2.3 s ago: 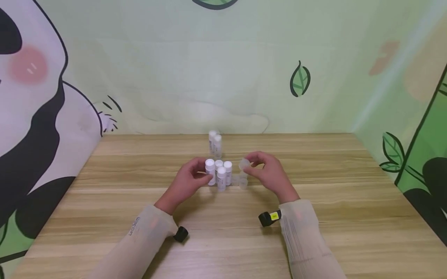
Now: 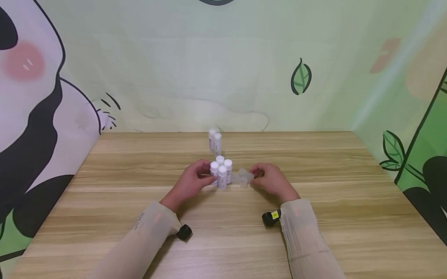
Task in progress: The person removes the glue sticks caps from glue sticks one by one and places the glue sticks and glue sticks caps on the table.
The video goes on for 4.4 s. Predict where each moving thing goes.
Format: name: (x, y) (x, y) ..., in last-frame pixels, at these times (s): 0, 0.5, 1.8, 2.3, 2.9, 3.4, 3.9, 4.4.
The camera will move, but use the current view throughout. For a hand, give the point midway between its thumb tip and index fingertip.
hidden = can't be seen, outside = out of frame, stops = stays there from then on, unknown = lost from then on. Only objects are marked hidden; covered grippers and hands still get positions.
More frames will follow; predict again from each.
right hand: (245, 175) (245, 175) (245, 175) (246, 175) (245, 175) (245, 175) (245, 171) (243, 163)

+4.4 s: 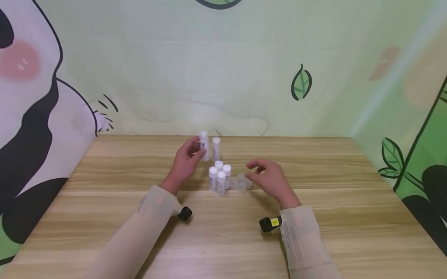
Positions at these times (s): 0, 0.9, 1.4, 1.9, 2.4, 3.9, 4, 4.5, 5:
white glue stick: (204, 146) (220, 160) (229, 171) (229, 172) (229, 174) (202, 155) (201, 157) (207, 167) (210, 172)
translucent glue stick cap: (204, 135) (221, 147) (231, 158) (232, 159) (234, 158) (260, 168) (261, 170) (256, 187) (252, 189)
left hand: (204, 143) (218, 157) (227, 165) (227, 166) (229, 168) (201, 150) (201, 151) (206, 161) (210, 166)
right hand: (242, 168) (230, 158) (226, 158) (227, 158) (229, 156) (254, 166) (255, 168) (252, 182) (248, 186)

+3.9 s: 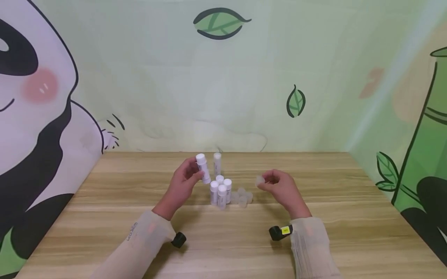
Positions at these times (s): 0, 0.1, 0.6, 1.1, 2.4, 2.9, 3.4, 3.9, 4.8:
white glue stick: (203, 168) (203, 169) (208, 180) (211, 185) stops
translucent glue stick cap: (260, 181) (261, 183) (257, 199) (253, 202) stops
white glue stick: (217, 164) (217, 164) (217, 164) (217, 164) (217, 164) (217, 164) (217, 162) (216, 162) (209, 154)
translucent glue stick cap: (217, 156) (217, 156) (217, 156) (217, 156) (217, 156) (217, 156) (217, 155) (216, 155) (209, 145)
left hand: (203, 164) (202, 164) (207, 174) (211, 179) (207, 170) (213, 160) (218, 162) (217, 162) (211, 154)
right hand: (254, 178) (255, 180) (252, 194) (248, 199) (248, 199) (249, 199) (248, 198) (248, 198) (240, 171)

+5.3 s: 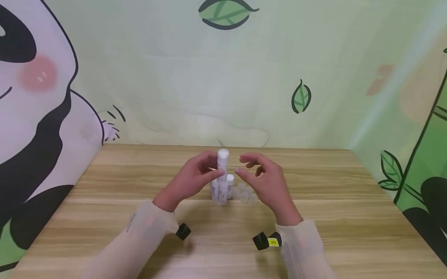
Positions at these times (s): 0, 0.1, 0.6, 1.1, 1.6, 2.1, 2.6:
white glue stick: (222, 165) (224, 168) (229, 178) (231, 178) (232, 186) (220, 176) (205, 175)
translucent glue stick cap: (223, 154) (224, 157) (232, 166) (233, 167) (236, 163) (247, 161) (255, 168)
left hand: (223, 164) (224, 167) (230, 174) (231, 174) (232, 179) (220, 172) (205, 170)
right hand: (234, 162) (232, 162) (227, 166) (228, 166) (233, 163) (240, 160) (250, 166)

